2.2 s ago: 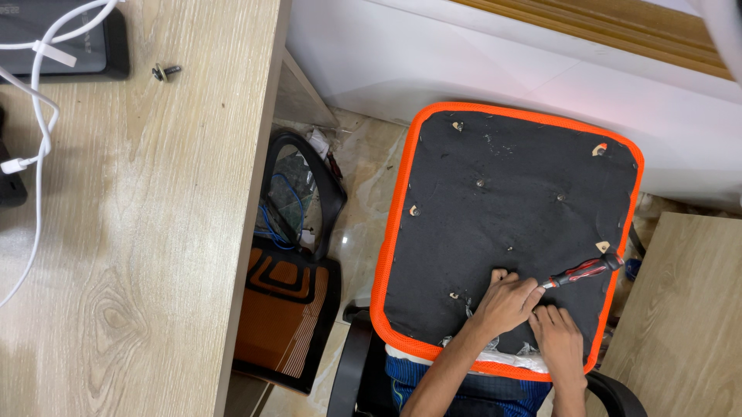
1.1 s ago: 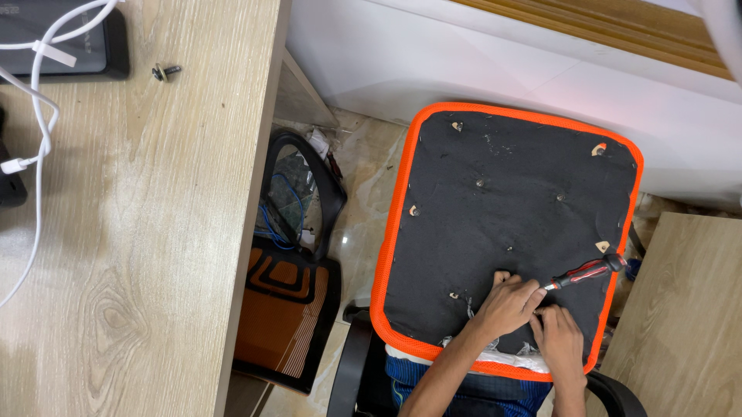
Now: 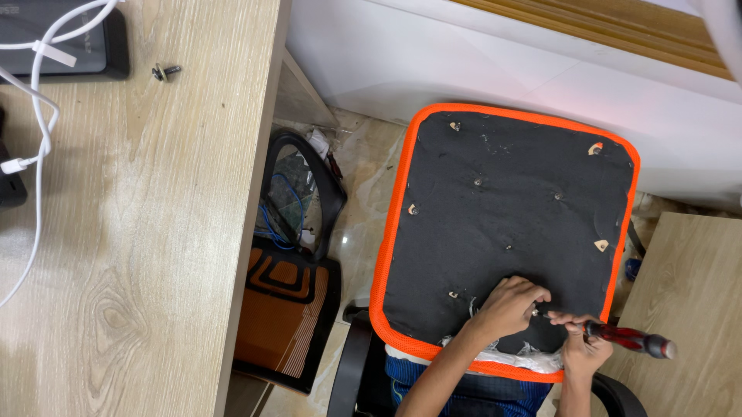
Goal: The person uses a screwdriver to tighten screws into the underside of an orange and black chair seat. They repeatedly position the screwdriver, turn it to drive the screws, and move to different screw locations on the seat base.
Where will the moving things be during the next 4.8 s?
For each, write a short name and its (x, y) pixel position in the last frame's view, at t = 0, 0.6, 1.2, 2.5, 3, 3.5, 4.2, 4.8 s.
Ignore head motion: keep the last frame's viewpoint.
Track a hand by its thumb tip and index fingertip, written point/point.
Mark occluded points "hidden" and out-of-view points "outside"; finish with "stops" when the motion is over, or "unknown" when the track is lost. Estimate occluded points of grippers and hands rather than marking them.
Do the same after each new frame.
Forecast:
red and black screwdriver: (605, 332) (588, 339) (576, 339) (584, 344) stops
left hand: (531, 307)/(546, 299) (545, 321)/(546, 314) (538, 318)/(544, 318) (532, 320)/(546, 320) (539, 320)/(552, 322) (536, 322)/(550, 322) stops
right hand: (569, 319)/(569, 322) (556, 321)/(558, 323) (543, 323)/(556, 322) (559, 340)/(564, 327) (567, 341)/(572, 324) (566, 348)/(570, 320) (558, 345)/(570, 324) (553, 331)/(568, 328)

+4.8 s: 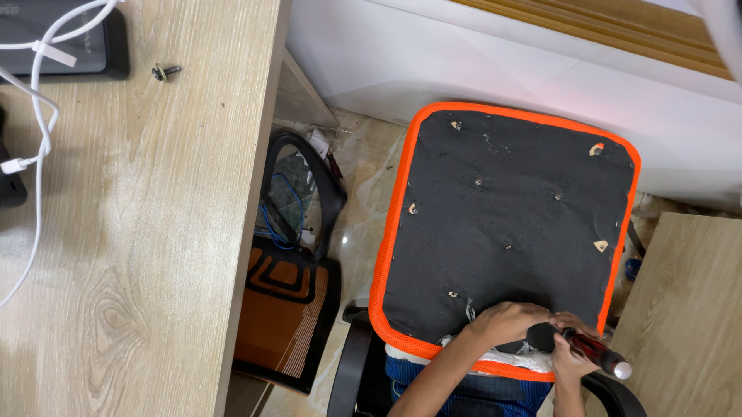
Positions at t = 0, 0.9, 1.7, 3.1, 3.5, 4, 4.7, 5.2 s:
right hand: (553, 330)/(568, 327) (555, 341)/(575, 323) (576, 351)/(573, 323) (552, 336)/(575, 329) (559, 335)/(579, 327) (551, 332)/(573, 322) (557, 339)/(567, 324) (552, 334)/(578, 331)

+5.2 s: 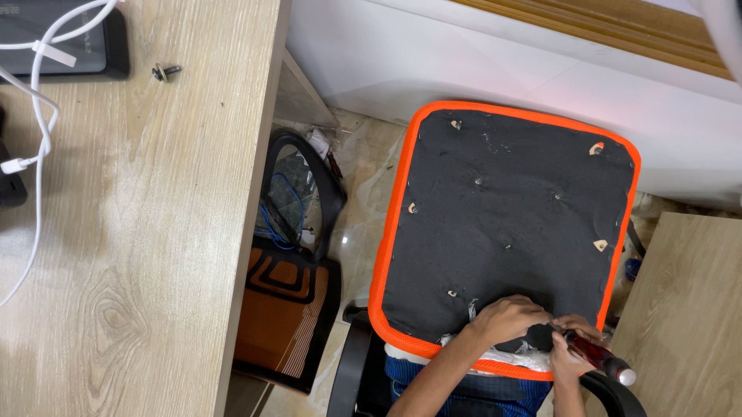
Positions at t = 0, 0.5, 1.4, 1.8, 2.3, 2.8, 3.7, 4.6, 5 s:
right hand: (552, 333)/(578, 330) (548, 333)/(566, 322) (550, 341)/(558, 322) (558, 339)/(564, 323) (562, 339)/(583, 325) (567, 341)/(565, 323) (559, 344)/(562, 321) (559, 334)/(577, 324) (556, 337)/(566, 322)

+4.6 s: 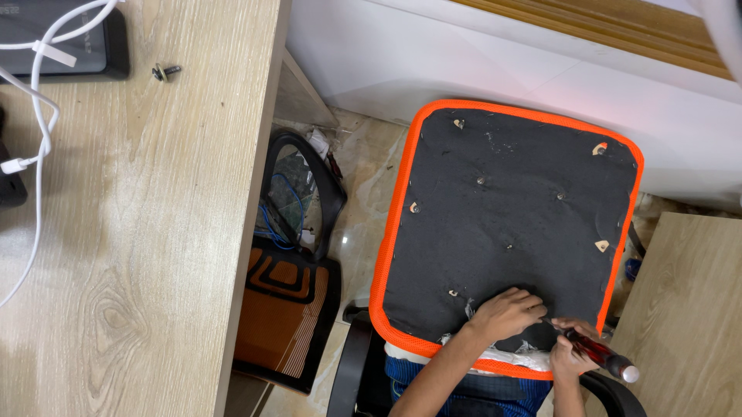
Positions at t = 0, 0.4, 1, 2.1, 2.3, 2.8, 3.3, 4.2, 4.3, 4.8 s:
red and black screwdriver: (586, 344) (579, 344) (587, 346) (555, 282) (564, 264) (619, 222) (625, 216) (677, 245) (666, 232) (538, 214)
orange and black chair seat: (510, 236) (510, 236) (510, 236) (510, 236) (510, 236) (506, 233) (507, 233) (545, 259) stops
left hand: (535, 320)/(541, 313) (527, 316)/(540, 314) (525, 317)/(543, 314) (528, 320)/(544, 316) (530, 318)/(547, 313) (526, 274)/(535, 269) (425, 189)/(390, 179) (454, 222)/(456, 208) (455, 225)/(462, 216) (451, 221)/(453, 213)
right hand: (559, 335)/(577, 324) (556, 338)/(566, 322) (562, 343)/(577, 326) (549, 296)/(552, 296) (560, 279)/(559, 281) (602, 234)/(606, 237) (613, 222)/(618, 216) (666, 251)/(652, 252) (646, 239)/(632, 238) (520, 219)/(513, 209)

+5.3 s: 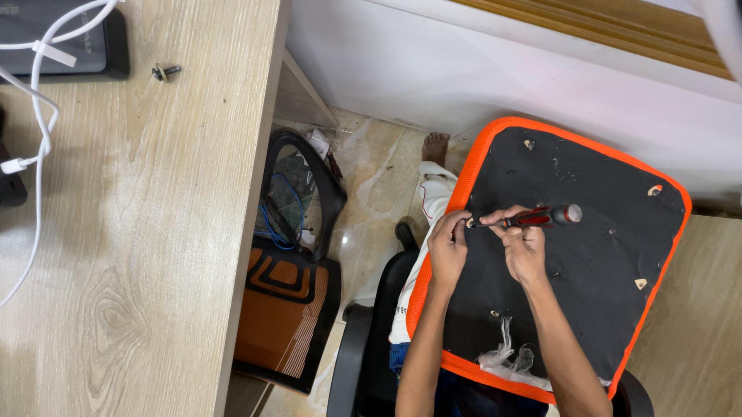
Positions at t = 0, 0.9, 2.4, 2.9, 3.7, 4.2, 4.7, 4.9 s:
red and black screwdriver: (530, 219) (549, 225) (543, 216) (533, 217) (527, 226) (523, 225) stops
orange and black chair seat: (551, 261) (562, 265) (572, 272) (567, 269) (560, 264) stops
left hand: (460, 221)/(465, 213) (492, 231)/(504, 222) (519, 224)/(512, 219) (508, 224)/(507, 223) (495, 226)/(498, 221) stops
right hand: (514, 228)/(505, 216) (528, 222)/(535, 213) (528, 220)/(539, 210) (517, 222)/(525, 209) (506, 226)/(519, 213) (508, 228)/(513, 216) (505, 233)/(514, 213) (499, 227)/(510, 215)

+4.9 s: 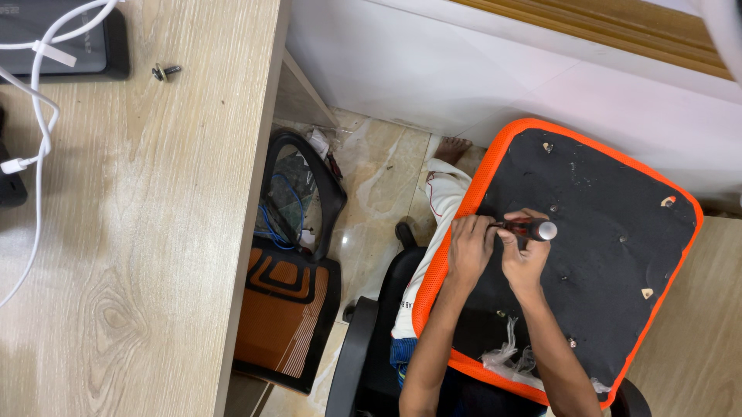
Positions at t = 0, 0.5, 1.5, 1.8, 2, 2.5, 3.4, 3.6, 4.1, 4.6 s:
red and black screwdriver: (521, 227) (524, 225) (540, 226) (540, 223) (542, 223) (540, 223) (533, 221) (538, 222) (548, 222) (563, 222)
orange and black chair seat: (558, 265) (560, 265) (567, 270) (565, 270) (565, 270) (564, 268) (564, 269) (564, 269) (564, 269) (574, 273)
left hand: (496, 227)/(493, 222) (497, 226)/(497, 222) (510, 225)/(506, 222) (505, 227)/(512, 219) (508, 225)/(510, 220) (508, 229)/(510, 219) (503, 228)/(509, 217) (507, 226)/(510, 221) (507, 229)/(513, 220) (522, 226)/(521, 221)
right hand: (499, 228)/(510, 216) (507, 228)/(515, 215) (512, 227)/(527, 216) (514, 230)/(525, 217) (519, 225)/(526, 216) (520, 226)/(524, 217) (508, 231)/(518, 217) (517, 225)/(526, 215) (523, 227)/(532, 214) (529, 227)/(552, 212)

